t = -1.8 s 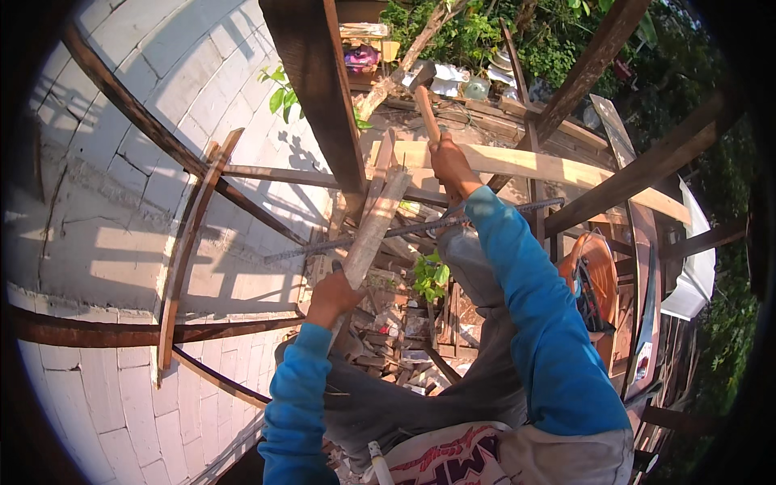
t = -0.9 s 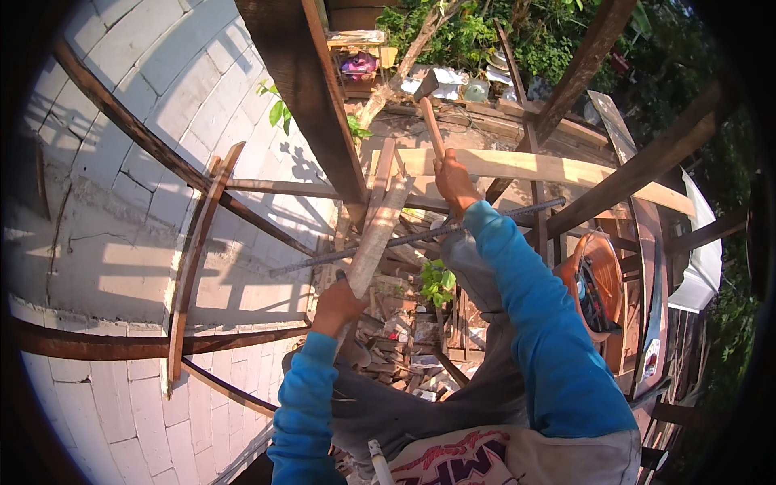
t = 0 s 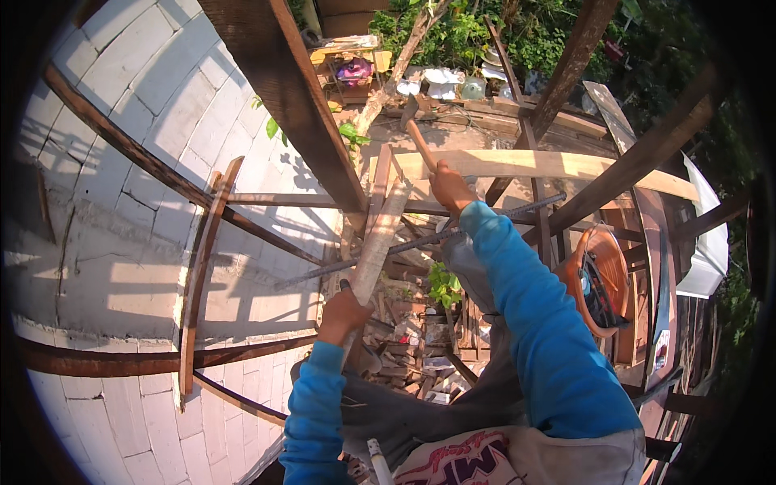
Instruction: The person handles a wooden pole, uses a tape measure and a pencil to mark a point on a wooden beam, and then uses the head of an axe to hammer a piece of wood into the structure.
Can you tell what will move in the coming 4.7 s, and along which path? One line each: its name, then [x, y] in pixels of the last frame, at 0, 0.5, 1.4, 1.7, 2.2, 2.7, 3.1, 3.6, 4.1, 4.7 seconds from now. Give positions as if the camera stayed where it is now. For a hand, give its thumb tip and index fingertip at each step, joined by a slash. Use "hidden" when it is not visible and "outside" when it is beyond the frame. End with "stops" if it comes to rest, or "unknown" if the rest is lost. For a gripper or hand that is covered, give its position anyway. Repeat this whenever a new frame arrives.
small axe with wooden handle: [421, 142] [408, 184] [427, 139] [404, 128] [401, 149] [414, 169] [411, 195] [531, 276] [588, 302] [592, 309]
right hand: [429, 178]/[436, 176] [427, 200]/[414, 166] [428, 182]/[438, 184] [408, 165]/[419, 168] [411, 184]/[421, 185] [422, 203]/[429, 205] [413, 215]/[422, 230] [506, 334]/[503, 330] [582, 306]/[574, 304] [563, 342]/[549, 346]

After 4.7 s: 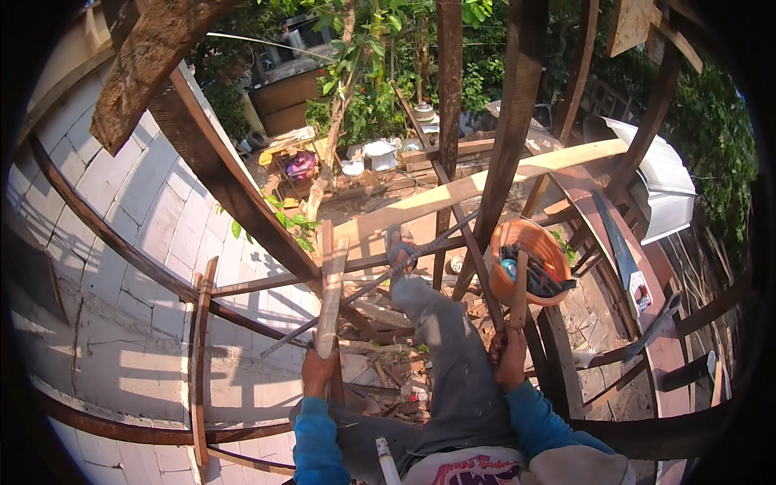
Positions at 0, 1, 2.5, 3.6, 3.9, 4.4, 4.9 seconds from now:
white cigarette: [387, 462] [365, 410] [376, 290] [396, 271] stops
left hand: [338, 353]/[318, 356] [340, 352]/[322, 356] [340, 351]/[322, 356] [343, 348]/[312, 343] stops
right hand: [511, 325]/[499, 333] [422, 407]/[337, 406] [374, 292]/[372, 289] [406, 280]/[407, 276] [401, 294]/[402, 284] stops

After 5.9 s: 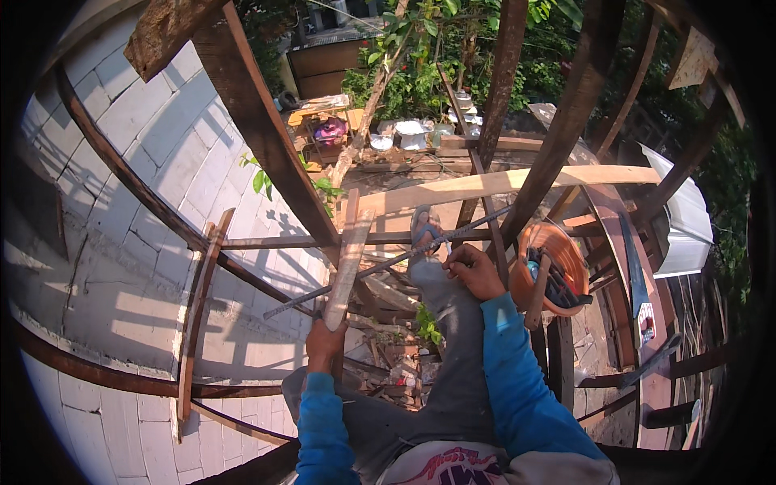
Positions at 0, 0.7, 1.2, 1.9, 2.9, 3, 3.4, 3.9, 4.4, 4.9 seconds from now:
short weathered wooden pole with nails: [343, 286] [344, 284] [342, 287] [342, 287] [358, 274] [360, 264] [335, 240] [324, 208] [290, 248] [188, 328]
white cigarette: [447, 267] [404, 302] [376, 458] [367, 478] outside stops
left hand: [347, 325]/[325, 327] [348, 324]/[325, 328] [344, 326]/[320, 327] [345, 325]/[323, 327] [360, 315]/[338, 303] [357, 305]/[347, 293] [346, 289]/[346, 271] [347, 293]/[334, 270] [336, 333]/[316, 302] [272, 349]/[240, 301]
right hand: [452, 266]/[452, 263] [405, 314]/[403, 304] [563, 445]/[440, 468] [535, 440]/[410, 447] [372, 324]/[372, 313] [376, 317]/[376, 307] [366, 332]/[373, 298] [363, 346]/[365, 300] [357, 373]/[360, 330] [353, 329]/[347, 293]

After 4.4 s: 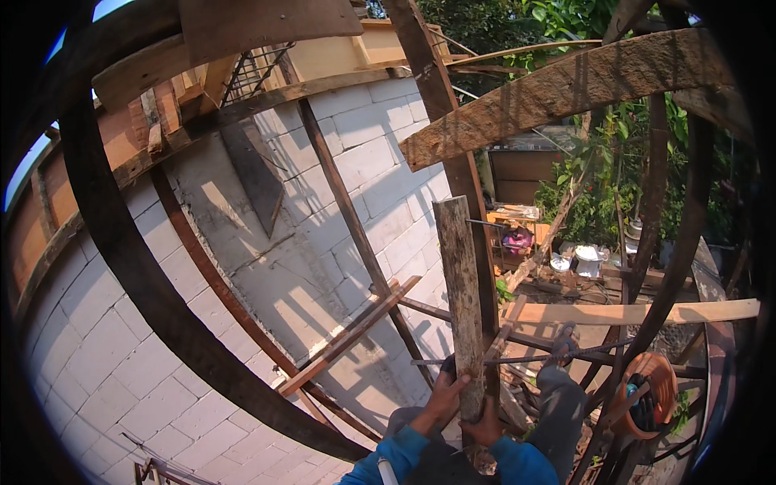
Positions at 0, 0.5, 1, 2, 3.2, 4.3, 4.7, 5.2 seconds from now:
short weathered wooden pole with nails: [464, 313] [376, 328] [367, 324] [314, 302] [334, 291] [343, 270] [300, 291] [441, 382]
left hand: [470, 375]/[466, 355] [437, 351]/[428, 322] [373, 332]/[355, 287] [218, 391]/[212, 333] [299, 325]/[288, 280] [347, 273]/[333, 241] [359, 260]/[343, 231] [425, 397]/[424, 379]
right hand: [459, 424]/[481, 394] [479, 387]/[489, 358] [482, 267]/[503, 224] [402, 262]/[408, 211] [437, 246]/[451, 200] [442, 199]/[426, 207] [446, 193]/[430, 202] [484, 344]/[479, 346]

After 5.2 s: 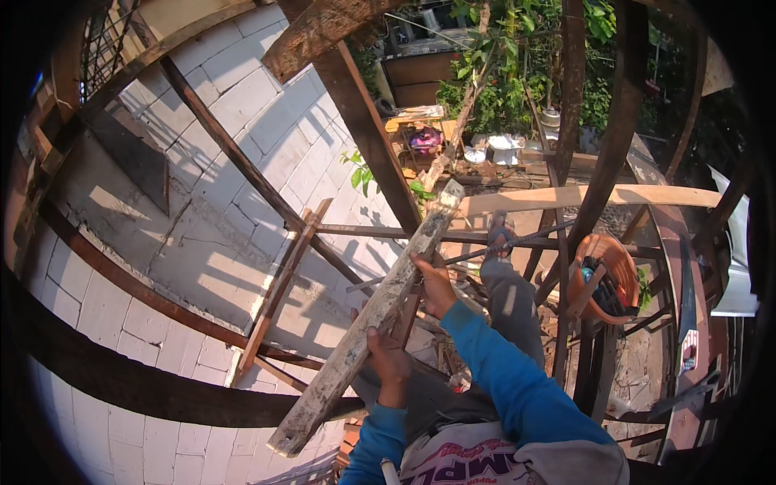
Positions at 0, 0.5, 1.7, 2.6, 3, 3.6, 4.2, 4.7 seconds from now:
short weathered wooden pole with nails: [373, 318] [449, 293] [475, 273] outside stops
turquoise tape measure: [587, 274] [587, 274] [582, 275] hidden hidden [435, 339] [314, 341] [313, 342]
left hand: [369, 330]/[362, 309] [432, 350]/[443, 345] [418, 349]/[417, 341] [406, 353]/[394, 341] [419, 351]/[404, 334] [426, 328]/[421, 300] [348, 377]/[206, 334] [346, 377]/[193, 335]
right hand: [414, 254]/[409, 256] [410, 291]/[422, 292] [592, 276]/[590, 269] unknown

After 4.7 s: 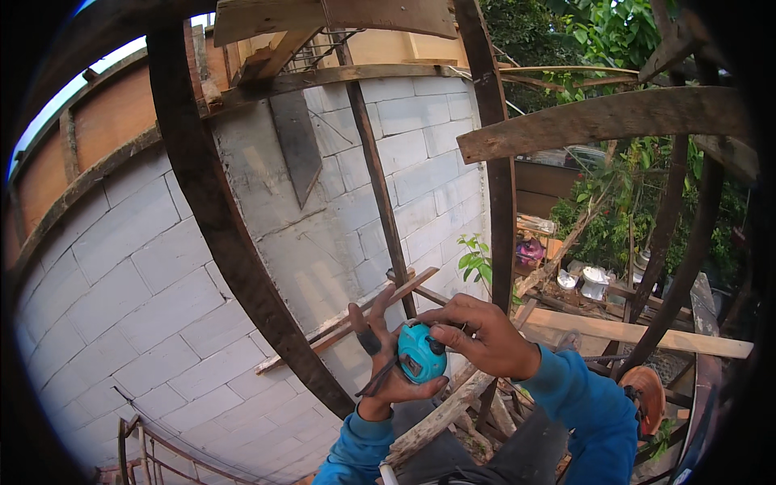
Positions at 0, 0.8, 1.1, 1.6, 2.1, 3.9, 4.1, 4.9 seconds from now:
turquoise tape measure: [421, 353] [452, 415] [389, 411] [292, 381] [308, 368] [318, 361] stops
left hand: [449, 377]/[351, 300] [451, 399]/[458, 379] [390, 379]/[408, 375] [268, 343]/[296, 340] [281, 331]/[310, 329] [278, 329]/[306, 330] [278, 327]/[310, 328] [279, 320]/[308, 324]
right hand: [437, 338]/[426, 321] [431, 341]/[437, 323] [330, 209]/[344, 198] [190, 171]/[207, 177] [188, 108]/[203, 117] unknown

